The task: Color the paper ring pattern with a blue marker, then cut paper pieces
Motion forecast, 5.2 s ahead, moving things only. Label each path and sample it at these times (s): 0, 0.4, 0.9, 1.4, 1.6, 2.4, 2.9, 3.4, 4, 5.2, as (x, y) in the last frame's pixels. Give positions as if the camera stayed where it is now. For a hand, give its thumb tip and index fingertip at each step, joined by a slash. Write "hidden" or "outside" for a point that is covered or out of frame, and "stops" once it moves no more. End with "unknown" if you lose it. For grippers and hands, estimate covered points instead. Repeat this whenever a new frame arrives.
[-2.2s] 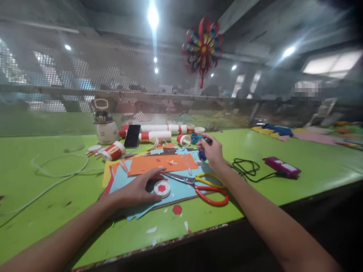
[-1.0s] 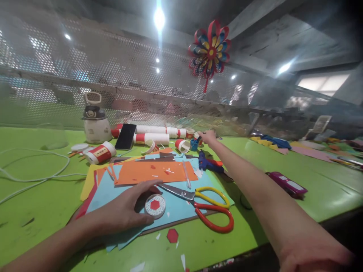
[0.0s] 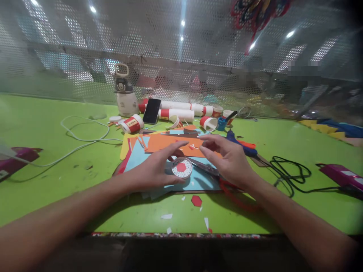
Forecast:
white paper ring with red hexagon center: (181, 168) (181, 164) (179, 161) (180, 151) (174, 151) (181, 164) (183, 166) (188, 166) (186, 158) (184, 161)
left hand: (184, 179)/(188, 143) (182, 176)/(185, 136) (183, 172)/(185, 136) (180, 151)/(180, 140) (172, 143)/(179, 141) (189, 179)/(187, 142) (189, 181)/(190, 144) (186, 173)/(189, 140) (182, 156)/(184, 139) (174, 142)/(191, 151)
right hand: (202, 147)/(198, 140) (195, 156)/(189, 154) (194, 161)/(188, 155) (195, 158)/(191, 150) (196, 158)/(192, 149) (193, 160)/(187, 152) (190, 160)/(185, 158) (193, 158)/(189, 150) (194, 163)/(194, 144) (191, 164)/(192, 160)

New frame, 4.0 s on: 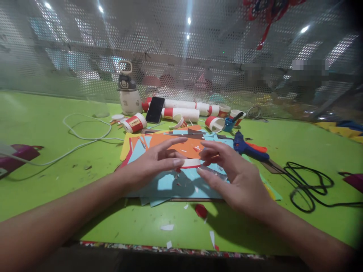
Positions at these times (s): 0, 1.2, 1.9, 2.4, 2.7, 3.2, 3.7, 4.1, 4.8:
white paper ring with red hexagon center: (191, 163) (188, 166) (185, 171) (181, 169) (179, 163) (182, 161) (182, 161) (185, 159) (192, 162)
left hand: (186, 161)/(188, 141) (177, 145)/(196, 155) (184, 153)/(199, 158) (181, 160)/(195, 152) (175, 152)/(190, 146) (186, 168)/(187, 147) (183, 174)/(187, 140) (183, 172)/(186, 134) (190, 185)/(192, 139)
right hand: (200, 169)/(199, 148) (196, 170)/(197, 166) (193, 174)/(194, 170) (196, 166)/(193, 160) (199, 164)/(194, 163) (202, 162)/(195, 163) (203, 159)/(198, 159) (199, 165)/(193, 169) (192, 178)/(192, 185)

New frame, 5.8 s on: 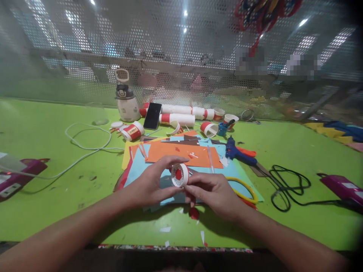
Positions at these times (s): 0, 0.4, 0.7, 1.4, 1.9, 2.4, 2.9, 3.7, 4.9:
white paper ring with red hexagon center: (180, 175) (180, 174) (178, 174) (176, 173) (177, 172) (175, 172) (173, 170) (167, 167) (155, 154)
scissors with red and yellow handles: (220, 186) (220, 186) (220, 186) (220, 186) (220, 186) (220, 186) (217, 186) (219, 185) (205, 188)
left hand: (182, 189)/(187, 163) (180, 186)/(185, 164) (177, 184)/(185, 164) (179, 184)/(182, 159) (178, 183)/(183, 163) (176, 182)/(182, 163) (174, 182)/(179, 163) (168, 180)/(178, 144) (154, 167)/(162, 131)
right hand: (185, 189)/(182, 191) (185, 187)/(181, 190) (185, 188)/(181, 189) (184, 187)/(182, 191) (186, 189)/(181, 190) (196, 174)/(194, 181) (230, 194)/(225, 189) (234, 194)/(220, 182) (208, 208)/(205, 191)

